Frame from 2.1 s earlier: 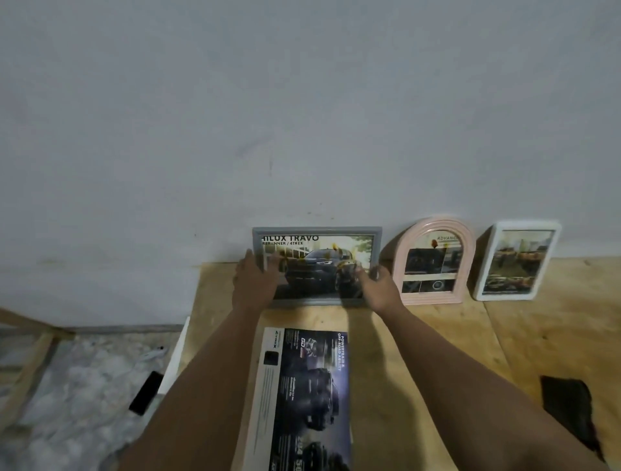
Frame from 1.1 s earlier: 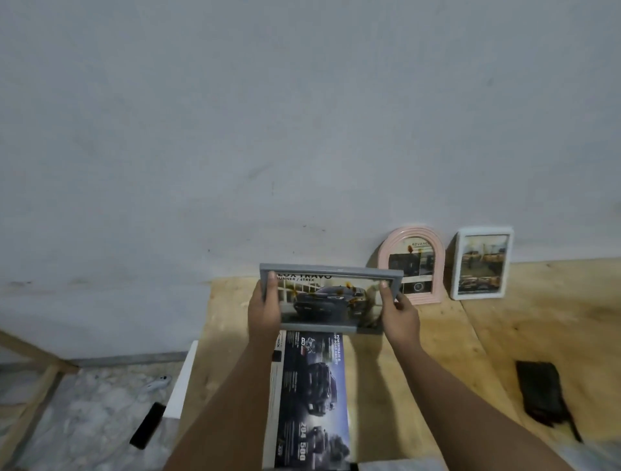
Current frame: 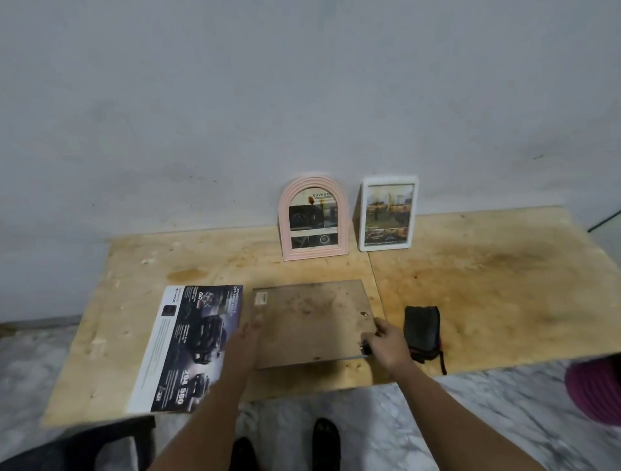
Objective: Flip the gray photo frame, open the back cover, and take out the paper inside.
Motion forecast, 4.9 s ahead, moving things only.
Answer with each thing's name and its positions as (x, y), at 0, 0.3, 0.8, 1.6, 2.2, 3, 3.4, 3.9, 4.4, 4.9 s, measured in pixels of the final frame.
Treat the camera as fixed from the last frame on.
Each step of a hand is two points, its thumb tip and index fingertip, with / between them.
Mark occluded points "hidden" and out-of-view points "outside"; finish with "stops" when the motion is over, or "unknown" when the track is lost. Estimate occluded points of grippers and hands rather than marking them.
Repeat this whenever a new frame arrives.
brown cardboard back cover: (310, 322) (313, 324) (313, 325) (309, 321) (309, 322) (309, 322) (309, 321) (313, 323) (325, 322) (394, 309)
left hand: (258, 319)/(261, 328) (272, 330)/(262, 328) (278, 329)/(264, 327) (280, 329)/(261, 328) (275, 333)/(264, 330) (276, 333)/(262, 328) (278, 332)/(260, 326) (284, 335)/(260, 328) (286, 335)/(264, 332) (283, 346)/(262, 333)
right hand: (367, 339)/(362, 330) (366, 340)/(368, 349) (373, 336)/(375, 335) (372, 330)/(368, 333) (362, 330)/(368, 327) (362, 328)/(365, 332) (369, 325)/(370, 330) (376, 333)/(373, 322) (387, 327)/(386, 312) (457, 307)/(459, 296)

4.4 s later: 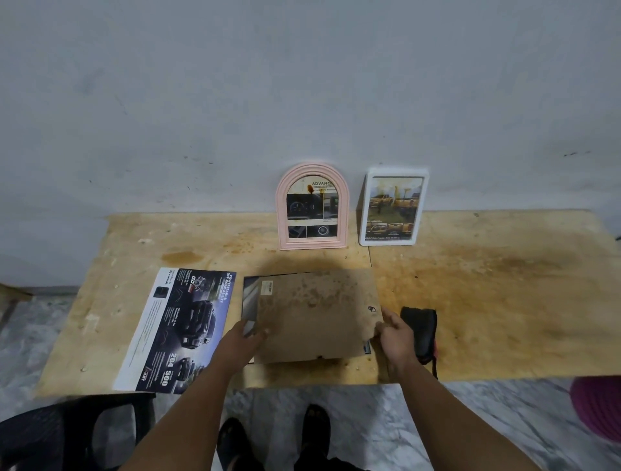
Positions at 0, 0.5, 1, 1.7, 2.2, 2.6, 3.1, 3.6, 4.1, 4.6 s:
gray photo frame: (303, 318) (300, 315) (305, 316) (313, 313) (320, 314) (326, 313) (320, 303) stops
brown cardboard back cover: (317, 316) (389, 309) (451, 285) (428, 287) stops
Hilux brochure sheet with car seat picture: (250, 303) (250, 303) (250, 303) (314, 313) (318, 314) (326, 314) (326, 285) (241, 254) (111, 309) (99, 327)
left hand: (271, 328)/(251, 322) (269, 338)/(250, 323) (271, 338)/(253, 326) (282, 343)/(261, 320) (286, 345)/(268, 323) (289, 343)/(273, 323) (270, 311)/(258, 309) (196, 293)/(197, 295) (58, 365)/(54, 366) (59, 379)/(55, 396)
right hand: (379, 328)/(379, 311) (455, 314)/(460, 301) (520, 301)/(518, 301) (346, 331)/(368, 308) (346, 341)/(372, 312) (377, 327)/(371, 311) (370, 269)/(360, 268) (282, 236)/(278, 227) (145, 266)/(133, 255) (120, 289)/(125, 271)

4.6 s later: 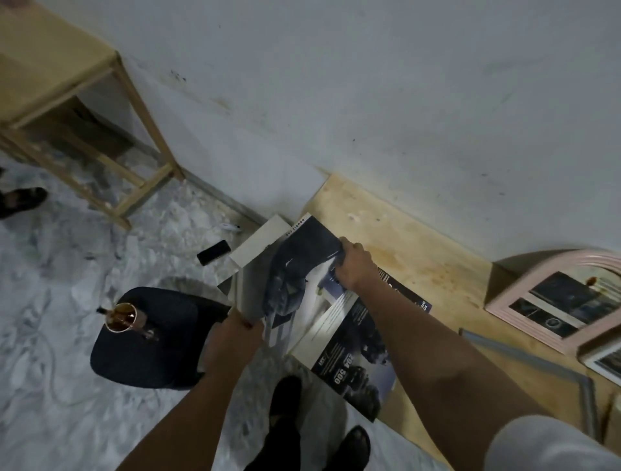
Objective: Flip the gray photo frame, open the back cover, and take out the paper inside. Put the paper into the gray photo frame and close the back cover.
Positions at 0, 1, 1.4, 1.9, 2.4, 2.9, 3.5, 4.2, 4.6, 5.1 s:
gray photo frame: (524, 393) (524, 393) (524, 393) (524, 393) (524, 393) (524, 393) (524, 393) (499, 401) (491, 396) (487, 395)
brown cardboard back cover: (613, 427) (613, 427) (613, 427) (613, 427) (613, 427) (613, 427) (613, 427) (613, 427) outside outside
Hilux brochure sheet with car seat picture: (283, 277) (293, 279) (287, 281) (295, 282) stops
purple car brochure sheet with white strip: (357, 348) (370, 339) (437, 340) (548, 414) (521, 404) (513, 406) (491, 396) (478, 391) (466, 384) (467, 384)
left hand: (262, 320)/(250, 332) (295, 342)/(293, 305) (339, 320)/(326, 305) (505, 386)/(498, 390) (474, 390)/(463, 378) (468, 388)/(462, 377) (449, 379)/(440, 354) (449, 381)/(438, 351) (446, 383)/(429, 357) (448, 386)/(428, 359)
right hand: (336, 265)/(339, 245) (386, 321)/(400, 282) (470, 336)/(467, 326) (599, 423)/(602, 422) (575, 431)/(599, 421) (576, 441)/(588, 422) (556, 441)/(569, 412) outside outside outside

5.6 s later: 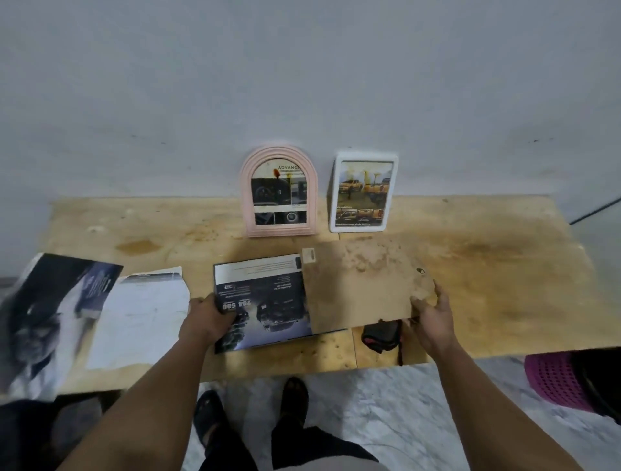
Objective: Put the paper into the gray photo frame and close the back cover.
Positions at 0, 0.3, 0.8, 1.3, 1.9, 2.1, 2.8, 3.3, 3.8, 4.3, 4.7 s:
brown cardboard back cover: (367, 283) (304, 284) (282, 297) stops
purple car brochure sheet with white strip: (264, 302) (230, 308) (276, 342) hidden hidden hidden hidden hidden hidden hidden hidden
left hand: (235, 314)/(220, 306) (224, 319)/(222, 304) (222, 328)/(227, 306) (233, 328)/(217, 301) (243, 303)/(223, 276) (251, 293)/(234, 262) (248, 290)/(233, 265) (248, 290)/(241, 269) (252, 295)/(241, 269) (262, 302)/(239, 268) (258, 313)/(238, 277)
right hand: (413, 300)/(431, 283) (347, 290)/(366, 270) (320, 309)/(343, 293) (314, 323)/(343, 294) (289, 308)/(295, 269) (288, 307)/(296, 264) (290, 307)/(277, 269) (281, 313)/(275, 272) (267, 309)/(259, 267) (289, 301)/(307, 259) (308, 308)/(309, 267)

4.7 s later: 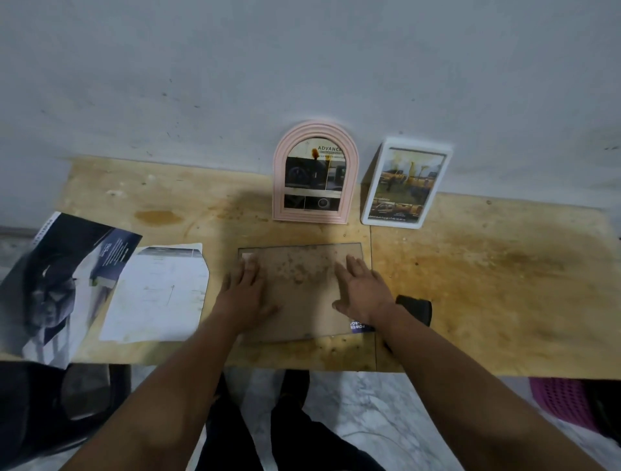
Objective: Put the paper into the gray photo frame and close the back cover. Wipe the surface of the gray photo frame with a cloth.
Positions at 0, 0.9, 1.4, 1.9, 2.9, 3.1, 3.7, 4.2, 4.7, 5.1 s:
gray photo frame: (304, 291) (304, 293) (307, 294) (307, 271) (296, 303) (297, 303) (299, 301) (294, 290) stops
purple car brochure sheet with white strip: hidden hidden hidden (307, 273) (297, 304) (298, 304) (299, 302) (293, 291) (289, 289) (286, 292)
black cloth with red trim: (414, 312) (414, 312) (414, 312) (414, 312) (406, 323) (396, 320) (377, 300) (306, 295) (263, 267) (258, 279)
left hand: (280, 302)/(262, 261) (261, 332)/(241, 299) (235, 306)/(235, 292) (223, 237)/(231, 246) (241, 287)/(243, 292) (245, 308)/(241, 301) (261, 350)/(230, 303) (255, 326)/(224, 282) (254, 335)/(229, 281) (253, 338)/(228, 280)
right hand: (334, 303)/(339, 260) (352, 311)/(362, 286) (375, 300)/(368, 295) (392, 251)/(387, 260) (400, 318)/(428, 323) (395, 318)/(405, 322) (372, 306)/(364, 301) (302, 281)/(299, 287) (255, 268)/(257, 255) (248, 284)/(252, 276)

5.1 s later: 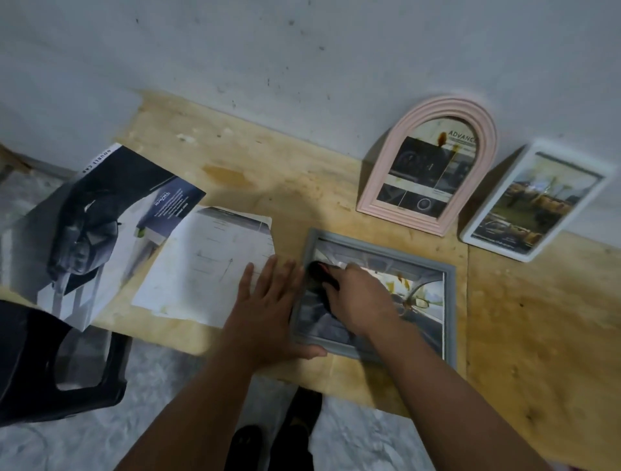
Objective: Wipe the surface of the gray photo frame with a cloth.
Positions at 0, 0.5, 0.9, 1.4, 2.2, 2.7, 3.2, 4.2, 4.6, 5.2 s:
black cloth with red trim: (323, 278) (345, 268) (329, 304) (334, 281) (328, 307) (343, 275) (344, 278) (360, 294) (373, 269) (361, 264)
right hand: (325, 280)/(326, 271) (347, 266)/(352, 248) (337, 318)/(333, 296) (339, 285)/(337, 276) (337, 312)/(329, 309) (337, 301)/(345, 261) (358, 280)/(348, 258) (360, 297)/(360, 282) (372, 269)/(375, 252) (361, 265)/(362, 249)

